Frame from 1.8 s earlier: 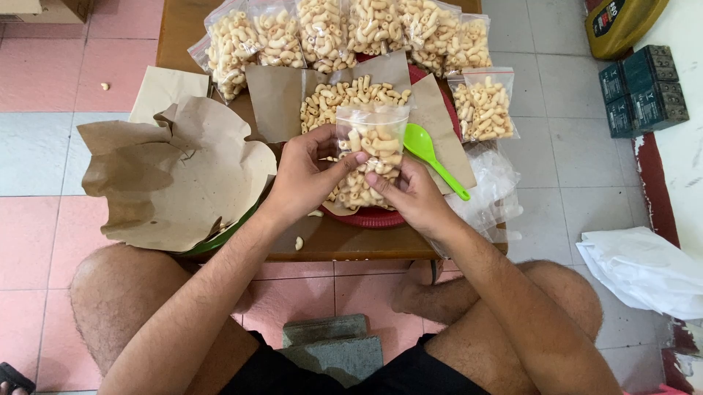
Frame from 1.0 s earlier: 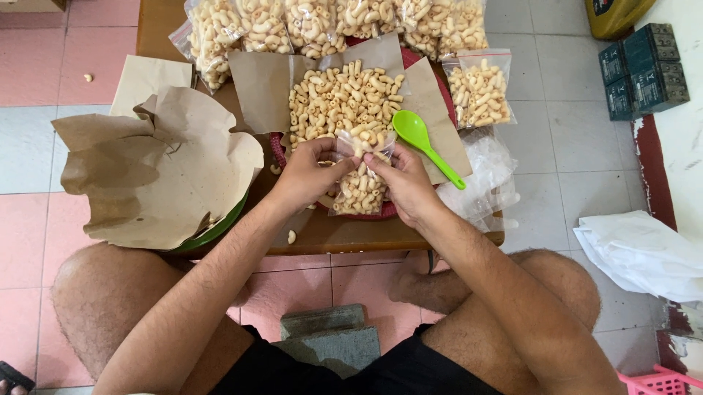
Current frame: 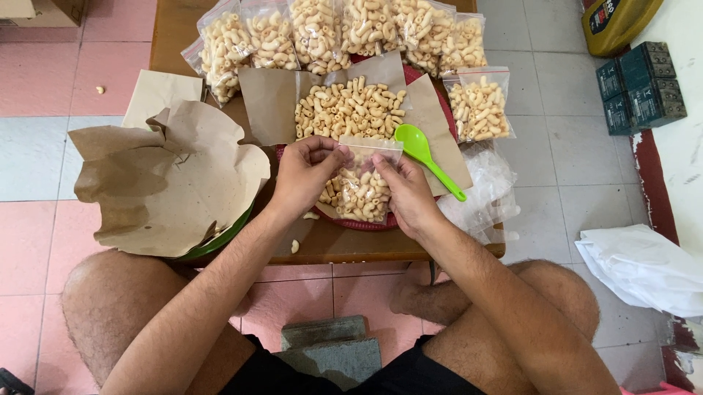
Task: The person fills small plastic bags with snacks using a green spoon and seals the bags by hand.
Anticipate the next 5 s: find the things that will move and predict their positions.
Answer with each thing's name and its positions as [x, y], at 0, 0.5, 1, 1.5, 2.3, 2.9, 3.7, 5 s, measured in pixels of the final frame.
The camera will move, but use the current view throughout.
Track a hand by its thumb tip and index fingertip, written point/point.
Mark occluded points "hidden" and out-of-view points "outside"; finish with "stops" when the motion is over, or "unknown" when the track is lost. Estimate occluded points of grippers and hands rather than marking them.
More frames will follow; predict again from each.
clear zip bag filled with snacks: [365, 181] [367, 169] [354, 166] [354, 158] [358, 174] [358, 170] [358, 159] [352, 169]
left hand: [347, 149]/[347, 148] [345, 137]/[346, 135] [327, 127]/[329, 128] [331, 127]/[332, 127] [357, 155]/[360, 153] [351, 150]/[352, 150] [338, 137]/[340, 137] [351, 152]/[354, 147]
right hand: [373, 152]/[369, 156] [373, 151]/[376, 143] [364, 159]/[366, 142] [378, 144]/[372, 144] [368, 156]/[366, 154] [370, 155]/[370, 155] [380, 152]/[383, 140] [367, 152]/[365, 146]

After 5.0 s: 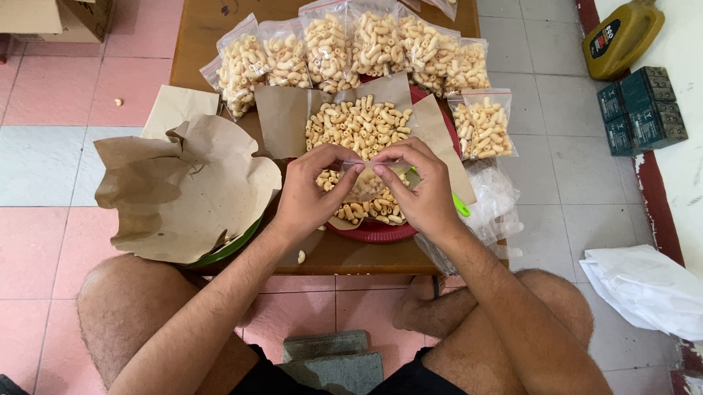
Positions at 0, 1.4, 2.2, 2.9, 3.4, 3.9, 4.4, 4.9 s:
clear zip bag filled with snacks: [360, 181] [350, 169] [303, 154] [220, 89] [226, 95] stops
left hand: [360, 165]/[364, 160] [339, 156]/[341, 152] [263, 136]/[263, 127] [172, 136]/[163, 123] [189, 156]/[186, 135] [218, 160]/[218, 140] [256, 175]/[253, 149] [267, 179]/[257, 157]
right hand: [375, 166]/[374, 160] [380, 157]/[381, 154] [300, 158]/[317, 99] [225, 79]/[229, 52] [266, 77]/[259, 51] [352, 114]/[349, 86] [452, 179]/[449, 161] [432, 203]/[427, 185]

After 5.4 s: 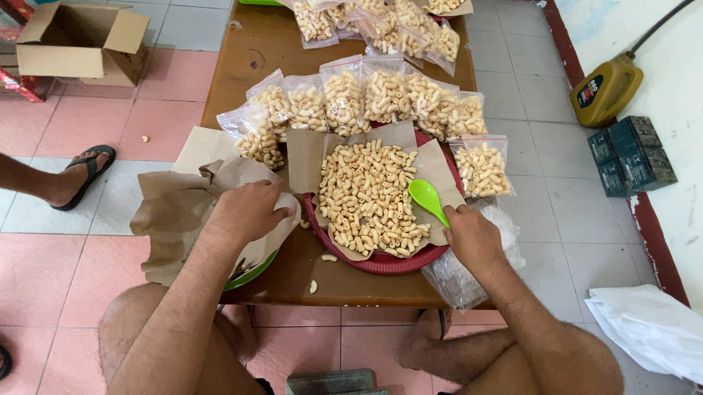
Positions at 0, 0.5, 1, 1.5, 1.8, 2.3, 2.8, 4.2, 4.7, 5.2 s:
green plastic spoon: [436, 208] [439, 210] [443, 209] [466, 197] [467, 196] [450, 196] stops
clear empty zip bag: hidden hidden hidden hidden hidden hidden [483, 259] [381, 203] [359, 202] [364, 230]
left hand: [288, 210]/[280, 189] [291, 208]/[281, 187] [301, 201]/[287, 193] [310, 202]/[302, 197] [313, 201]/[304, 196] [323, 203]/[316, 201] [394, 267]/[391, 261] [365, 191]/[361, 184] [376, 220]/[351, 203] [365, 244]/[362, 228]
right hand: [448, 233]/[446, 220] [449, 231]/[452, 219] [453, 229]/[458, 218] [482, 218]/[477, 200] [485, 216]/[482, 202] [514, 235]/[511, 225] [489, 265]/[494, 259] [409, 225]/[410, 203] [380, 213]/[370, 208] [370, 253]/[367, 247]

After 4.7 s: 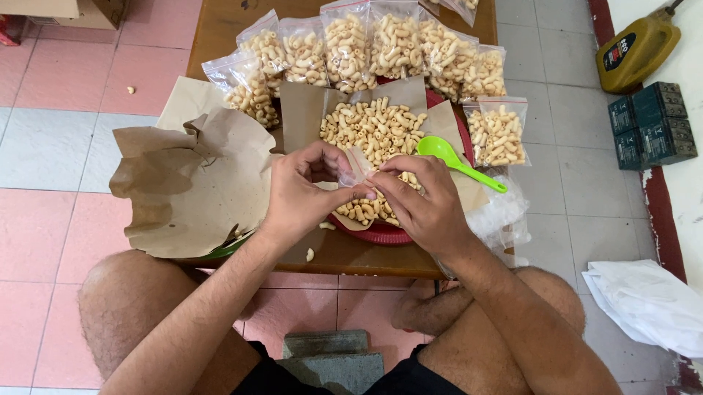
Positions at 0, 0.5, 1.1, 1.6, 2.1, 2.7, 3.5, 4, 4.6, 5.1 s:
clear empty zip bag: [358, 170] [363, 201] [349, 198] [365, 195] [356, 214] [347, 220] [341, 212] [334, 214] [350, 207] [344, 206]
left hand: [376, 191]/[349, 171] [363, 217]/[361, 199] [342, 171]/[357, 167] [360, 196]/[351, 189] [375, 264]/[380, 168] [372, 251]/[383, 203] [369, 225]/[381, 173] [339, 201]/[356, 160] [363, 197]/[381, 149] [355, 198]/[362, 156]
right hand: [381, 182]/[371, 177] [369, 226]/[365, 219] [381, 205]/[381, 194] [386, 206]/[380, 195] [377, 216]/[368, 209] [370, 235]/[366, 231] [352, 232]/[354, 182] [355, 221]/[349, 209] [367, 214]/[354, 203] [350, 250]/[351, 226]

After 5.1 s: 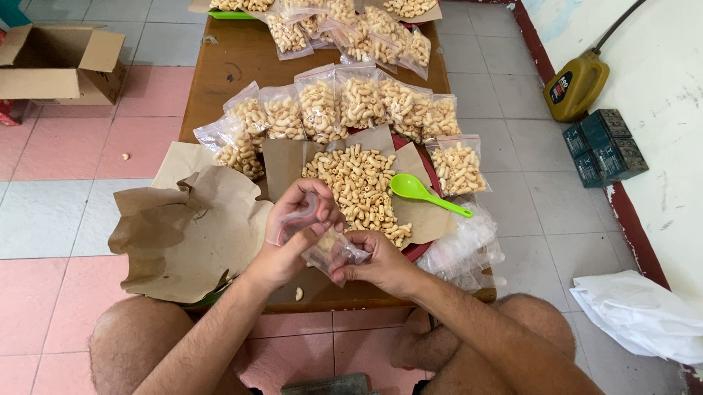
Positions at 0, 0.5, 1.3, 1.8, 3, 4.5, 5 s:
clear empty zip bag: [321, 239] [306, 231] [313, 231] [321, 240] [349, 235] [345, 227] [350, 229]
left hand: [326, 229]/[329, 194] [313, 222]/[314, 185] [306, 220]/[308, 165] [324, 234]/[325, 178] [347, 227]/[344, 220] [338, 214]/[347, 219] [347, 223]/[349, 226]
right hand: [332, 281]/[331, 258] [332, 258]/[323, 265] [341, 248]/[344, 234] [339, 267]/[343, 244] [351, 252]/[363, 216] [365, 233]/[355, 219] [389, 215]/[365, 210]

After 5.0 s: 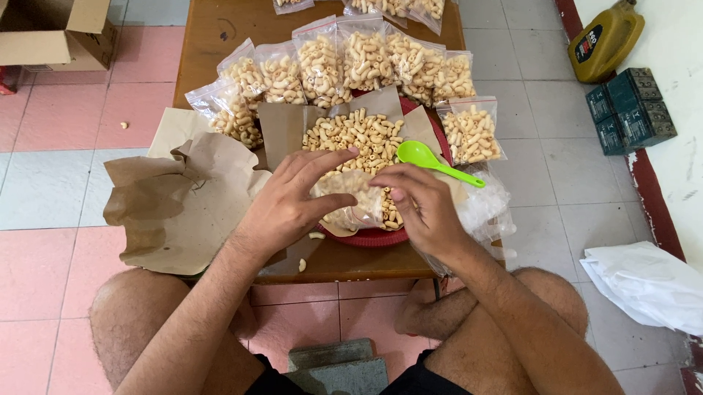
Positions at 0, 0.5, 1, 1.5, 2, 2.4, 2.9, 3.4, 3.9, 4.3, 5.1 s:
green plastic spoon: [436, 163] [436, 163] [436, 163] [436, 163] [436, 163] [432, 163] [442, 159] [420, 169] [425, 161] [391, 175] [375, 165]
clear empty zip bag: [351, 202] [354, 196] [346, 205] [343, 210] [312, 202] [316, 205] [279, 181] [308, 224] [325, 208] [325, 206] [336, 206]
left hand: [348, 195]/[351, 199] [375, 242]/[355, 144] [358, 220]/[364, 166] [361, 236]/[361, 159] [341, 204]/[339, 171] [343, 205]/[342, 170] [313, 164]/[302, 144] [345, 212]/[339, 202] [350, 212]/[342, 177] [359, 207]/[327, 162] [354, 206]/[333, 160]
right hand: [395, 186]/[368, 181] [372, 198]/[374, 187] [375, 197]/[375, 193] [374, 196]/[373, 190] [409, 183]/[402, 160] [448, 180]/[447, 164] [468, 167]/[457, 160] [446, 176]/[437, 165] [450, 169]/[443, 159] [422, 188]/[413, 173] [408, 182]/[404, 169]

